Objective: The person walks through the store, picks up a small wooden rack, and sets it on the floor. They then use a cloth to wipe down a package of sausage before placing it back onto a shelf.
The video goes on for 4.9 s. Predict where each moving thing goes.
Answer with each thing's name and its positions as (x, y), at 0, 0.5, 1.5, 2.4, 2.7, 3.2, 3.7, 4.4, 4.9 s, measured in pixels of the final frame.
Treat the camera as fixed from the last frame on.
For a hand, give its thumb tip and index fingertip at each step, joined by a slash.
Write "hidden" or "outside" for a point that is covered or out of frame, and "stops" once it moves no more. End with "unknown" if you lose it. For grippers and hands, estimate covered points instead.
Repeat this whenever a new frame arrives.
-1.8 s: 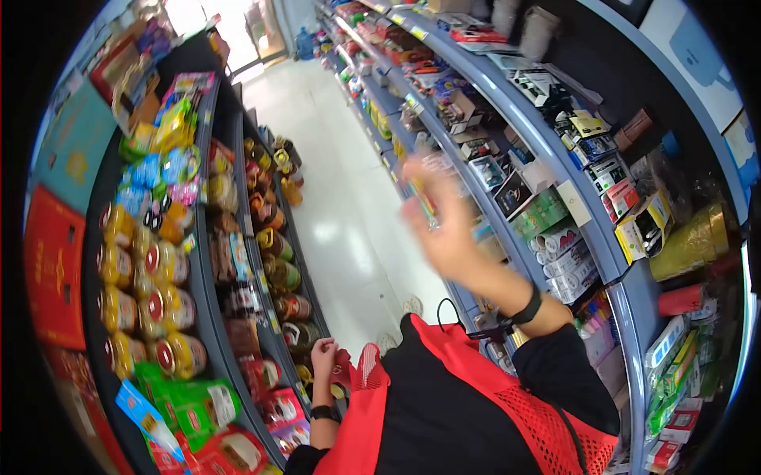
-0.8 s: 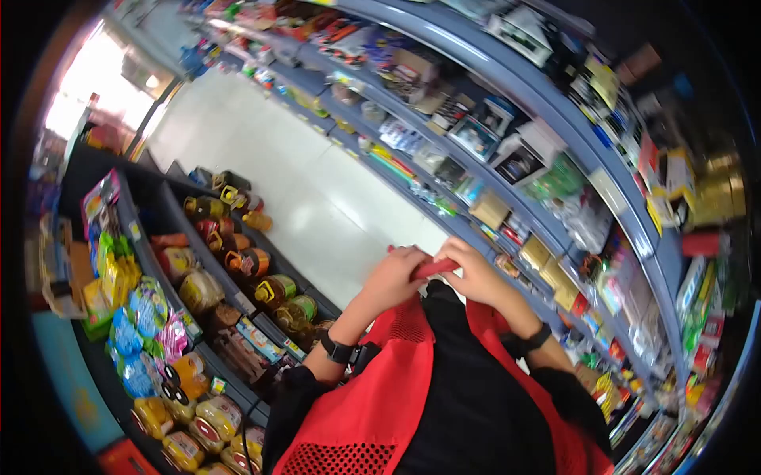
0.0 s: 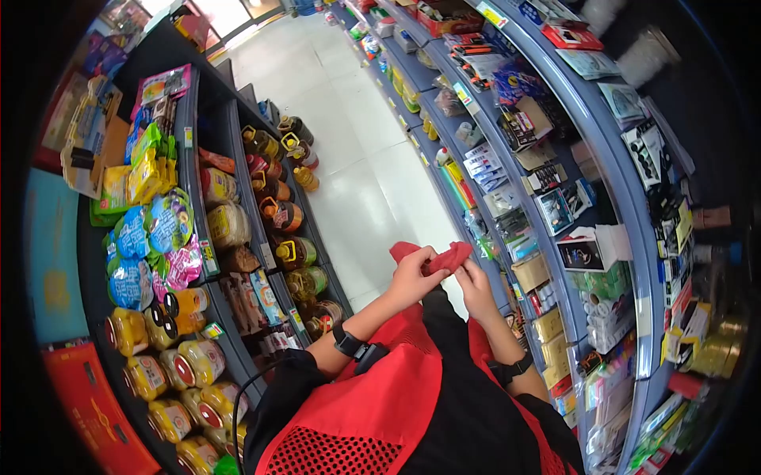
red cloth: (435, 259) (428, 231) (321, 51) (286, 4) outside outside (227, 4) (196, 17) (190, 28)
left hand: (446, 270)/(434, 266) (433, 246)/(421, 242) (326, 58)/(321, 51) (283, 5)/(280, 7) outside (248, 1)/(248, 1) (226, 8)/(223, 10) (190, 24)/(200, 24) (191, 39)/(191, 41)
right hand: (454, 269)/(450, 253) (436, 246)/(436, 228) (334, 45)/(330, 44) (288, 0)/outside outside outside outside (198, 7)/(198, 9) (190, 15)/(189, 17)

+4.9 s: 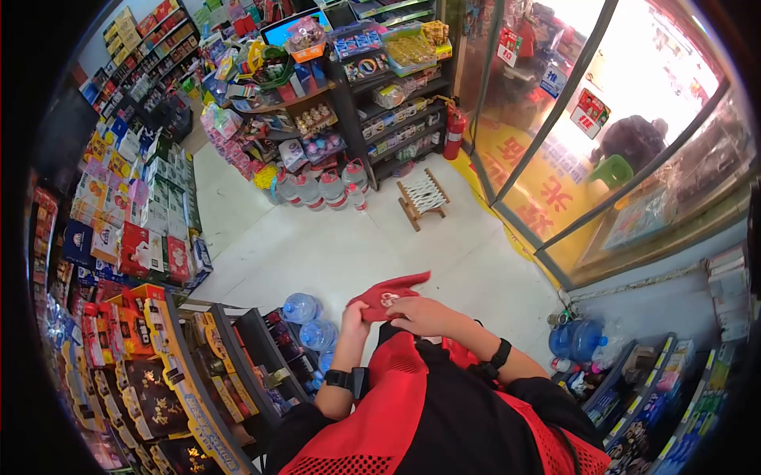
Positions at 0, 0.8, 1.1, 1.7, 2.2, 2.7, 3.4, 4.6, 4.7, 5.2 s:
red cloth: (385, 297) (354, 272) (373, 289) (413, 313) (416, 313) (428, 304) (516, 348) outside outside outside
small wooden folding stool with white straps: (422, 197) (422, 197) (422, 197) (422, 197) (420, 193) (434, 154) (403, 190) outside outside outside
left hand: (365, 302)/(367, 296) (355, 281)/(352, 276) (372, 305)/(372, 304) (418, 323)/(415, 323) (423, 324)/(420, 324) (436, 321)/(429, 314) (524, 346)/(517, 349) outside outside outside
right hand: (394, 325)/(391, 316) (518, 211)/(515, 214) (475, 173)/(475, 178) (442, 194)/(452, 186) (429, 191)/(434, 190) (445, 146)/(449, 146) (415, 178)/(415, 178) outside outside outside

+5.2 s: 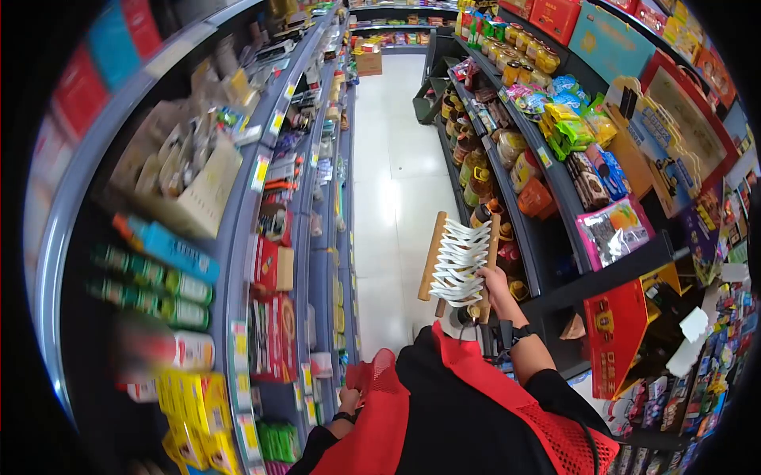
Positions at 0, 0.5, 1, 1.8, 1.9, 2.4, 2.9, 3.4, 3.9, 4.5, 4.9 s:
red cloth: (356, 379) (349, 288) (348, 211) hidden hidden hidden (361, 52) hidden hidden hidden hidden
small wooden folding stool with white straps: (460, 264) (437, 183) (425, 127) (406, 73) (402, 68) (398, 52) (393, 40) (386, 33) (389, 23) (399, 21) (397, 18)
left hand: (356, 391)/(358, 382) (342, 301)/(344, 298) (348, 213)/(350, 214) (356, 135)/(354, 137) (358, 130)/(357, 132) (348, 96)/(348, 97) (356, 50)/(359, 51) (378, 29)/(377, 32) (381, 19)/(381, 22) (393, 13)/(392, 13) (392, 10)/(391, 10)
right hand: (478, 271)/(476, 267) (448, 177)/(448, 175) (431, 115)/(432, 116) (412, 62)/(413, 63) (409, 58)/(409, 60) (402, 42)/(402, 44) (398, 31)/(399, 33) (393, 22)/(394, 25) (394, 12)/(393, 13) (414, 16)/(417, 18) (469, 2)/(475, 3)

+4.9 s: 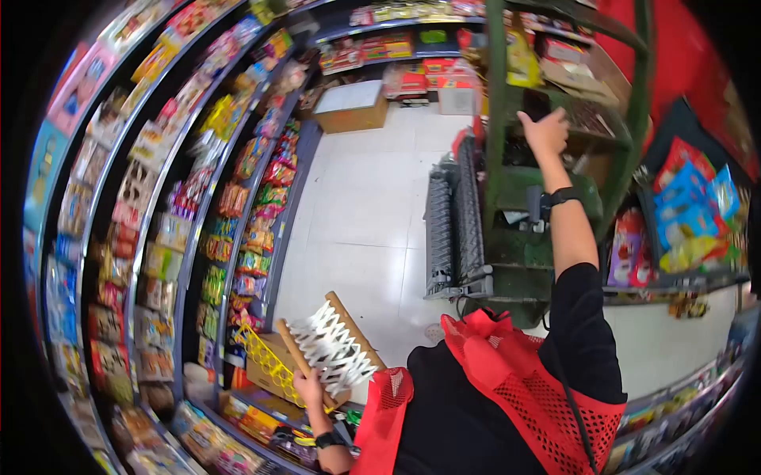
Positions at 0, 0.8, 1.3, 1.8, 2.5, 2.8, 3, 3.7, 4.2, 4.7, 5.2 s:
red cloth: hidden hidden hidden (258, 209) (276, 205) (279, 208) (278, 207) (276, 193) (304, 135) (316, 105) (298, 107)
small wooden folding stool with white straps: (331, 348) (274, 299) (277, 251) (277, 204) (287, 200) (291, 200) (289, 199) (287, 187) (316, 142) (324, 104) (309, 99)
black smartphone: (535, 106) (585, 136) (362, 98) (270, 106) (247, 169) stops
left hand: (315, 368)/(311, 371) (268, 312)/(266, 312) (264, 258)/(263, 258) (271, 209)/(268, 211) (287, 203)/(285, 205) (290, 205)/(287, 207) (288, 205)/(285, 206) (287, 190)/(284, 194) (306, 138)/(303, 141) (318, 108)/(317, 111) (305, 107)/(303, 107)
right hand: (522, 114)/(564, 112) (564, 141)/(597, 155) (365, 122)/(382, 101) (272, 116)/(282, 103) (251, 175)/(254, 165) (248, 184)/(250, 175) (248, 185)/(250, 174) (305, 160)/(315, 167) (327, 141)/(324, 147) (322, 101)/(326, 105) (309, 96)/(307, 104)

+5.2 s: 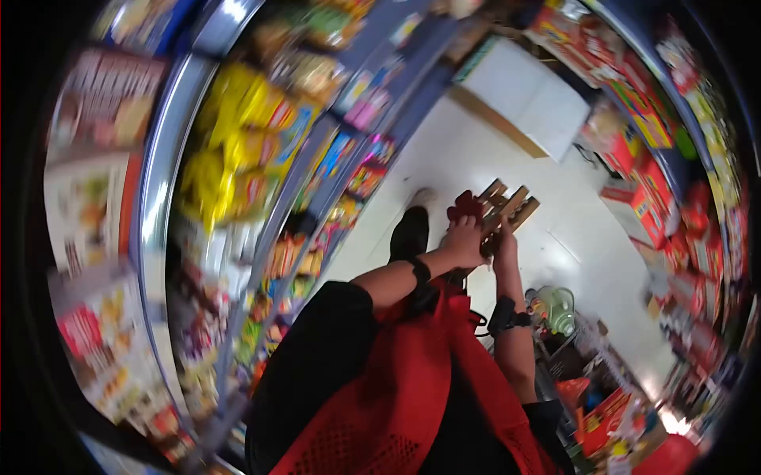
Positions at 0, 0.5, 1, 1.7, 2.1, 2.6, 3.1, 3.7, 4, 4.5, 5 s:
red cloth: (465, 208) (382, 255) (320, 330) (342, 345) (357, 354) hidden hidden hidden hidden (702, 336) (703, 359)
small wooden folding stool with white straps: (499, 216) (405, 247) (331, 327) (329, 374) (335, 346) (446, 236) (612, 201) (693, 283) (699, 311) (697, 343) (697, 366)
black smartphone: (300, 224) (300, 224) (303, 226) (305, 231) (460, 224) (591, 332) (583, 362) (640, 344) (658, 350) (664, 370) (661, 388)
left hand: (485, 260)/(477, 229) (402, 285)/(390, 261) (338, 350)/(324, 335) (341, 374)/(332, 380) (367, 332)/(350, 333) (437, 266)/(415, 251) (601, 211)/(597, 189) (691, 283)/(693, 268) (698, 306)/(700, 299) (698, 339)/(700, 333) (697, 364)/(700, 359)
right hand: (504, 218)/(488, 222) (417, 233)/(439, 224) (307, 237)/(308, 216) (316, 233)/(318, 225) (446, 249)/(466, 238) (585, 327)/(577, 331) (581, 361)/(573, 361) (642, 340)/(635, 339) (660, 344)/(656, 345) (667, 366)/(663, 363) (665, 384)/(660, 382)

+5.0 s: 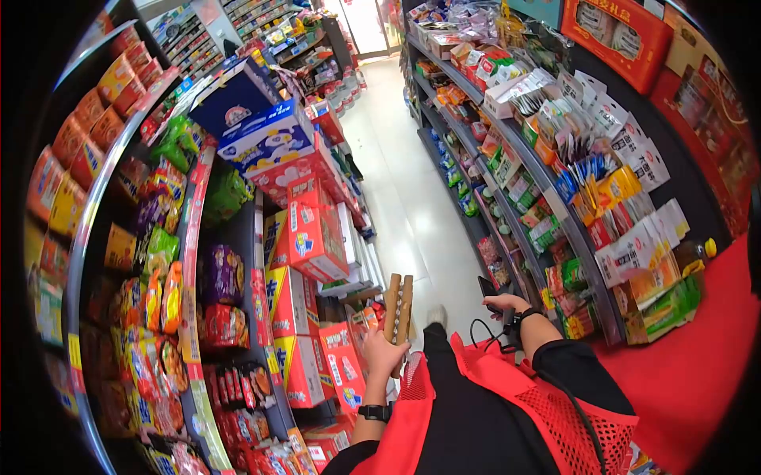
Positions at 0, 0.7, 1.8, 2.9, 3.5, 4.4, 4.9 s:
red cloth: (371, 318) hidden (390, 131) (422, 220) (417, 206) (417, 208) (414, 227)
small wooden folding stool with white straps: (398, 316) (384, 182) (396, 134) (427, 226) (422, 215) (423, 228) (426, 246)
black smartphone: (489, 291) (471, 207) (455, 175) (437, 192) (438, 200) (433, 191) (430, 186)
left hand: (406, 343)/(388, 338) (387, 200)/(376, 199) (394, 134)/(388, 139) (426, 229)/(420, 229) (419, 213)/(414, 210) (425, 219)/(419, 220) (421, 241)/(418, 243)
right hand: (483, 302)/(488, 307) (458, 194)/(463, 203) (447, 173)/(454, 186) (432, 192)/(438, 196) (432, 201)/(439, 204) (431, 198)/(441, 189) (430, 193)/(438, 182)

